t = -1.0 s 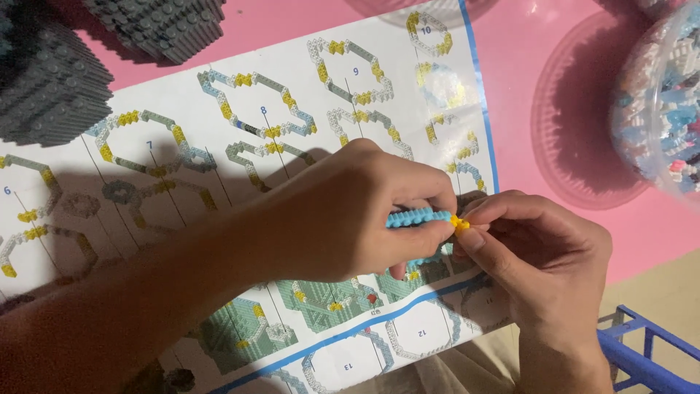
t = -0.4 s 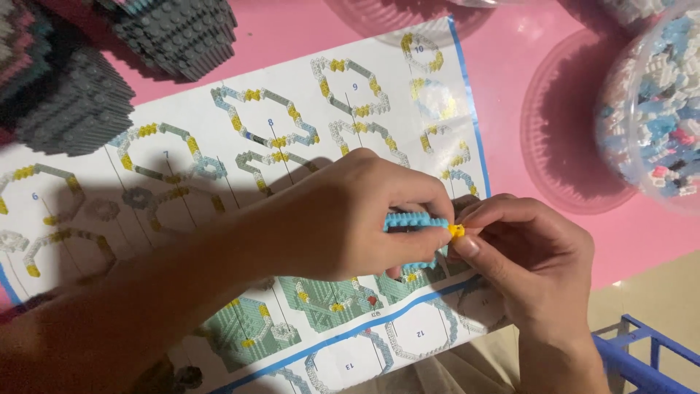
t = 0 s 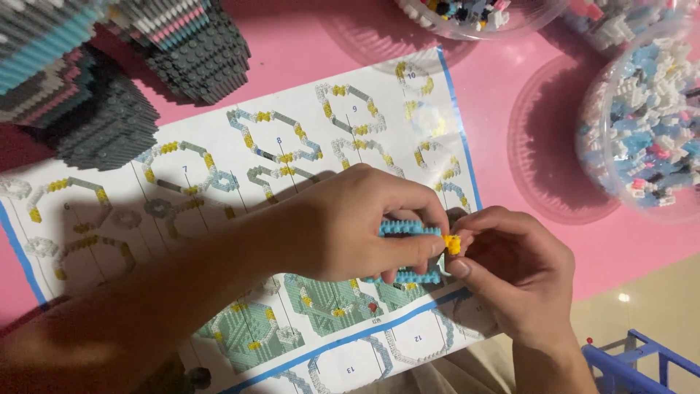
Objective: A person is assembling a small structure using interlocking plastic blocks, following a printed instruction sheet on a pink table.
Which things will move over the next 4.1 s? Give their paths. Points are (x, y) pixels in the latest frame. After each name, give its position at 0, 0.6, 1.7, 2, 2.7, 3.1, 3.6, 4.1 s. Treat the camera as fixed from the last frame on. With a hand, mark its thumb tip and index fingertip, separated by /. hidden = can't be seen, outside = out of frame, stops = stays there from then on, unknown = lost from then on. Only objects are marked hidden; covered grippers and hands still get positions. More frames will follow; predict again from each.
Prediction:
blue and yellow block ring: (413, 243) (413, 259) (417, 266) (414, 267) (409, 277) (399, 364) (411, 283) (410, 277)
left hand: (440, 252)/(444, 248) (443, 265)/(437, 263) (441, 280)/(437, 284) (438, 281)/(438, 279) (431, 291)/(434, 287) (465, 382)/(451, 385) (448, 288)/(440, 286) (433, 285)/(445, 265)
right hand: (452, 266)/(465, 227) (464, 267)/(462, 249) (455, 264)/(450, 279) (464, 263)/(458, 273) (453, 281)/(455, 287) (486, 374)/(483, 368) (609, 308)/(597, 303) (634, 279)/(622, 284)

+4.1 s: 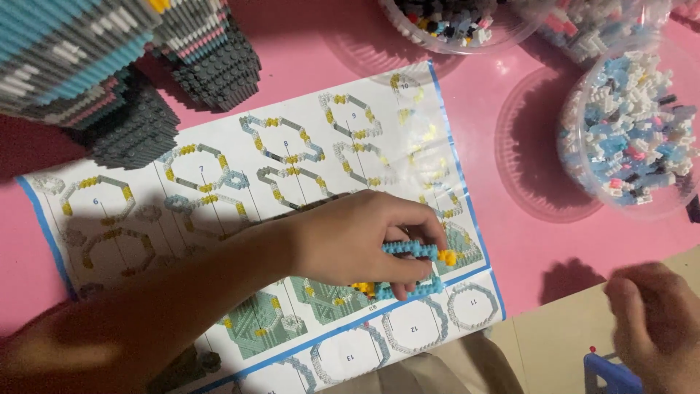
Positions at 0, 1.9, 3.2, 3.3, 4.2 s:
blue and yellow block ring: (407, 268) (405, 276) (400, 271) (402, 272) (418, 251)
left hand: (427, 274)/(439, 258) (425, 280)/(451, 265) (418, 267)/(447, 258) (419, 268)/(445, 260) (424, 237)/(454, 236)
right hand: (621, 277)/(611, 281) (549, 278)/(522, 272) (585, 270)/(584, 286) (589, 242)/(572, 249) (578, 241)/(551, 248)

